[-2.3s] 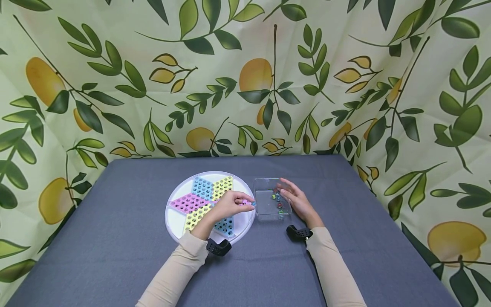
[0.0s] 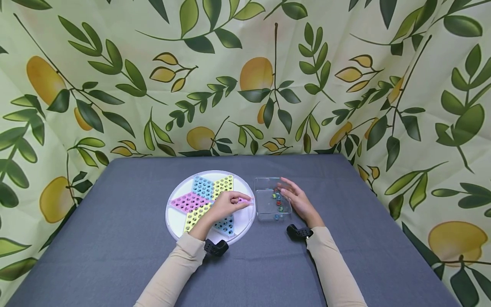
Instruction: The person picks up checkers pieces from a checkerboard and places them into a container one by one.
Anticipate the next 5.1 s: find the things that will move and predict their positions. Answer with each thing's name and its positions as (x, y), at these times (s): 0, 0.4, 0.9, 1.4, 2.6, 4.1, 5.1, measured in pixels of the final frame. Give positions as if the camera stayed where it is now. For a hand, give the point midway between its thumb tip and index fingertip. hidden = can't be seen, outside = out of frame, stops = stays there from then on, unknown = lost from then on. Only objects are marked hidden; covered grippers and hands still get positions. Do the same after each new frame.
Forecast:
clear glass marble: (231, 200) (231, 200) (231, 200) (231, 200) (231, 199) (234, 198) (249, 199)
left hand: (252, 203) (247, 202) (242, 200) (237, 197) (233, 200) (236, 200) (250, 200)

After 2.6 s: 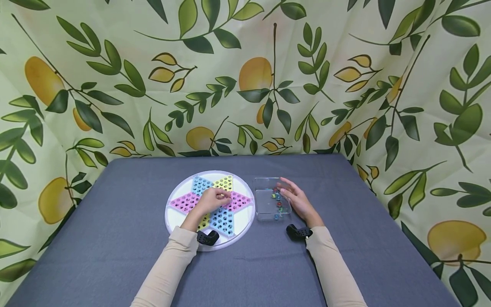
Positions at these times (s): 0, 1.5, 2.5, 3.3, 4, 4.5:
clear glass marble: (230, 200) (234, 198) (249, 199) (255, 201) stops
left hand: (232, 200) (235, 200) (250, 200) (257, 202) (259, 203) (261, 202)

